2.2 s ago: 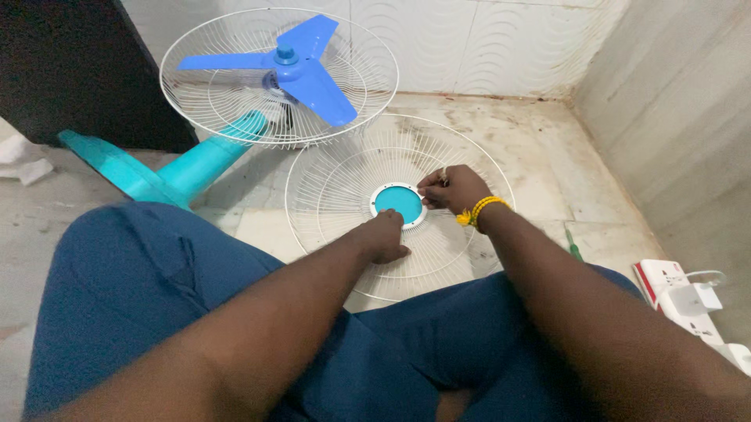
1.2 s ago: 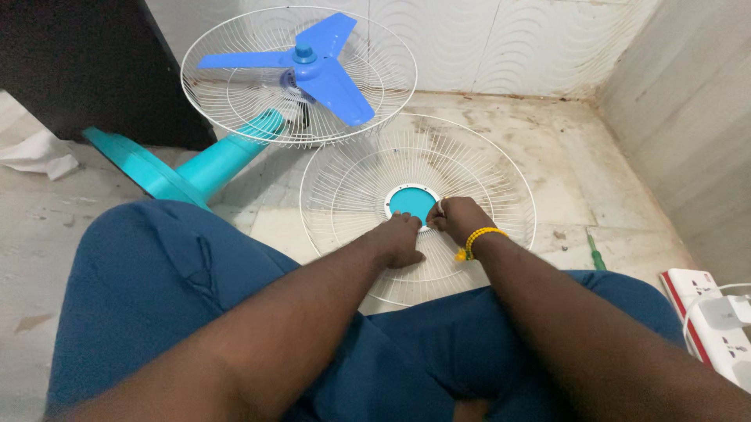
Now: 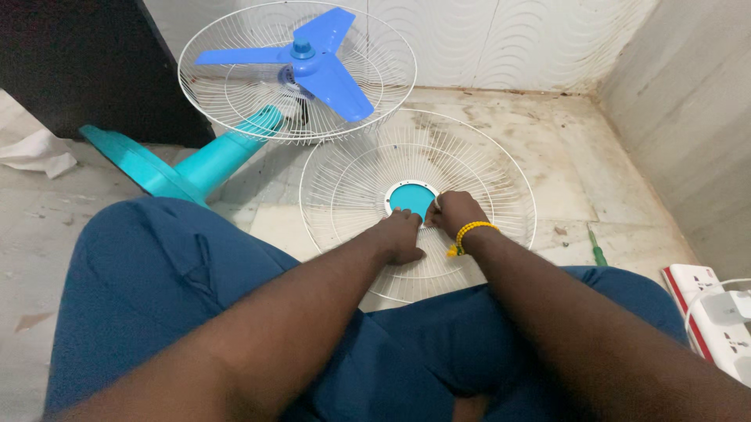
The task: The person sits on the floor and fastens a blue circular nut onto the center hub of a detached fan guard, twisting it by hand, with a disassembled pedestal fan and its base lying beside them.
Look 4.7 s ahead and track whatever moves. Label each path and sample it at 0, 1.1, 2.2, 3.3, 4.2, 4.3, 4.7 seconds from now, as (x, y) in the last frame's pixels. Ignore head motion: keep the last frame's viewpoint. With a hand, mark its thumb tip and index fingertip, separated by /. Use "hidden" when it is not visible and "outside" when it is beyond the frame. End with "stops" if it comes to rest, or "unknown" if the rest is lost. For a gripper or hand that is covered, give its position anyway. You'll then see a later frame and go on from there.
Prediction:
green screwdriver: (596, 250) (596, 250) (592, 241) (478, 154) (462, 184) (461, 184) (444, 193)
left hand: (423, 258)/(417, 220) (422, 250)/(416, 217) (539, 214)/(544, 203) (445, 160)/(447, 149) (395, 237)/(399, 210) (388, 249)/(392, 217) (383, 250)/(381, 209)
right hand: (431, 222)/(432, 219) (445, 203)/(446, 206) (568, 266)/(588, 252) (494, 151)/(474, 157) (455, 178)/(462, 183) (456, 177)/(461, 183) (438, 192)/(439, 182)

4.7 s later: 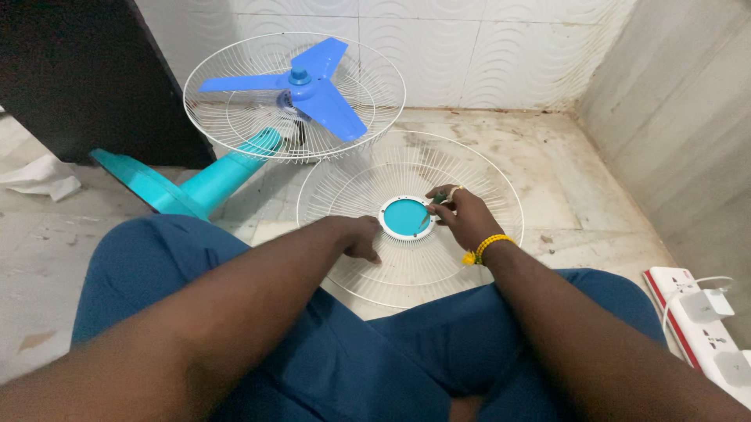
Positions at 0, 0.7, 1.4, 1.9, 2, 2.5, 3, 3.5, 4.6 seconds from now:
green screwdriver: (434, 207) (424, 207) (420, 210) (420, 209) (420, 209) (411, 214) (417, 208) (409, 215) (410, 214)
left hand: (378, 265)/(376, 226) (393, 265)/(401, 241) (388, 266)/(398, 239) (387, 262)/(391, 240) (387, 261)/(390, 241) (386, 261)/(386, 244) (386, 260)/(387, 240) stops
right hand: (430, 207)/(430, 198) (429, 210)/(422, 194) (427, 213)/(417, 203) (426, 212)/(416, 205) (424, 212)/(416, 205) (418, 216)/(409, 207) (417, 205)/(418, 195) (409, 215)/(402, 203) (408, 218)/(400, 206)

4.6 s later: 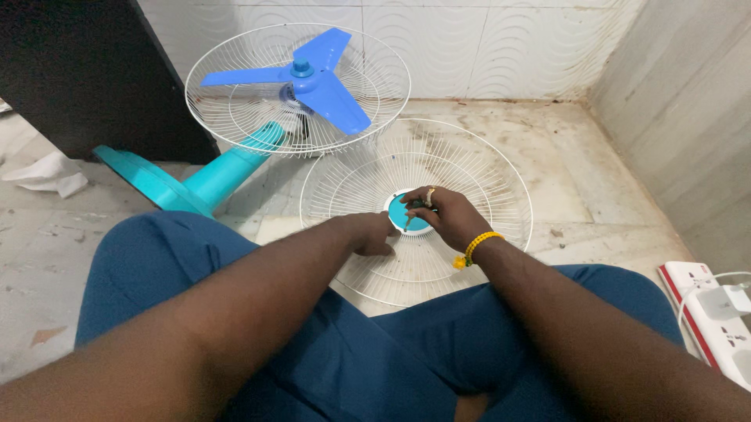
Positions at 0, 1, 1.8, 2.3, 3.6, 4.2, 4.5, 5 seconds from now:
right hand: (412, 213)/(404, 201) (408, 210)/(396, 195) (407, 214)/(399, 200) (407, 211)/(403, 194) (409, 216)/(418, 209) (406, 219)/(404, 210) (415, 215)/(440, 218) (424, 217)/(424, 214)

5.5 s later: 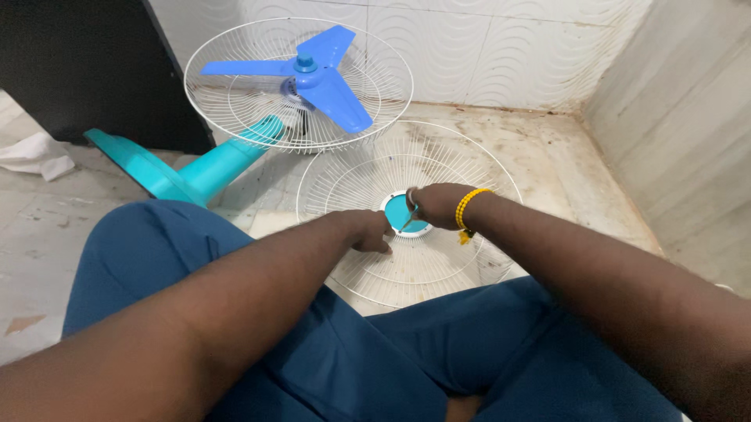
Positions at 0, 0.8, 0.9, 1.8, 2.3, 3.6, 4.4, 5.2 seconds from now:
green screwdriver: (410, 218) (406, 216) (405, 216) (412, 222) (406, 219) (405, 220) (424, 208) (475, 178)
white wire fan guard with teal hub: (407, 213) (408, 213) (409, 214) (407, 213) (408, 213) (407, 214) (409, 213) (391, 204)
left hand: (388, 255)/(391, 233) (388, 255)/(393, 232) (387, 255)/(393, 233) (390, 257)/(391, 232) (390, 258)/(393, 232) (390, 257)/(392, 232) (392, 266)/(402, 219) (370, 263)/(377, 217)
right hand: (415, 216)/(416, 210) (410, 218)/(407, 212) (409, 212)/(411, 208) (423, 227)/(425, 223) (403, 221)/(421, 218) (415, 220)/(414, 220) (432, 204)/(427, 202) (486, 188)/(480, 176)

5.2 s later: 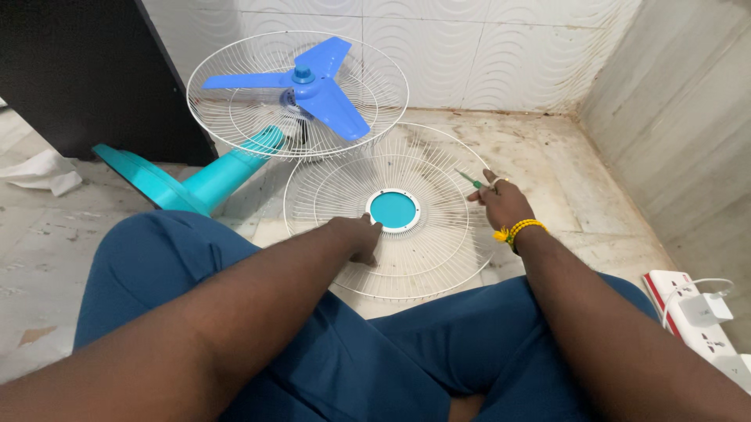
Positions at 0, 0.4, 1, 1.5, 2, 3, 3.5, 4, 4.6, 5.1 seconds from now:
green screwdriver: (473, 181) (556, 173) (578, 255) stops
left hand: (373, 268)/(378, 223) (380, 257)/(371, 232) (378, 251)/(365, 231) (386, 230)/(379, 202) (392, 251)/(395, 235) (392, 263)/(397, 222) (397, 276)/(395, 242) (400, 276)/(388, 252) stops
right hand: (485, 191)/(479, 179) (560, 177)/(560, 177) (557, 252)/(567, 257) (561, 246)/(575, 240) (544, 262)/(539, 251) (481, 198)/(477, 193) (421, 219)/(418, 215) (417, 233)/(413, 229) (412, 237)/(411, 234) (411, 238)/(411, 235)

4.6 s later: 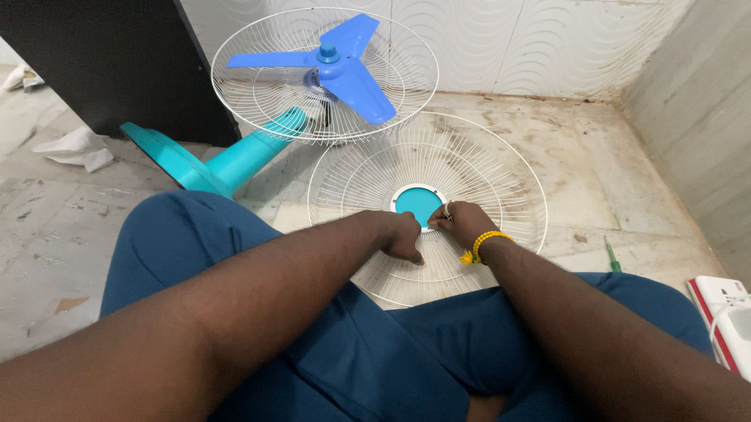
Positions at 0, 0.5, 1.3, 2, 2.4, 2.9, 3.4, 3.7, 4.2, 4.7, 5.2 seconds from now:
green screwdriver: (613, 258) (613, 258) (613, 258) (613, 258) (613, 258) (613, 258) (614, 254) (585, 226) (515, 161) (485, 177) (460, 222)
left hand: (422, 265)/(406, 241) (422, 265)/(406, 240) (422, 265)/(407, 242) (419, 257)/(404, 239) (411, 251)/(412, 228) (477, 209)/(483, 198) (514, 214)/(522, 216) (485, 207)/(501, 199) (444, 173)/(453, 139) (419, 202)/(412, 199) (405, 267)/(409, 224)
right hand: (434, 225)/(434, 222) (434, 226)/(433, 223) (429, 229)/(434, 224) (440, 221)/(436, 219) (482, 190)/(475, 185) (597, 239)/(603, 233) (586, 265)/(605, 264) (588, 209)/(613, 222) (507, 162)/(495, 153) (476, 173)/(462, 177) (468, 229)/(452, 218)

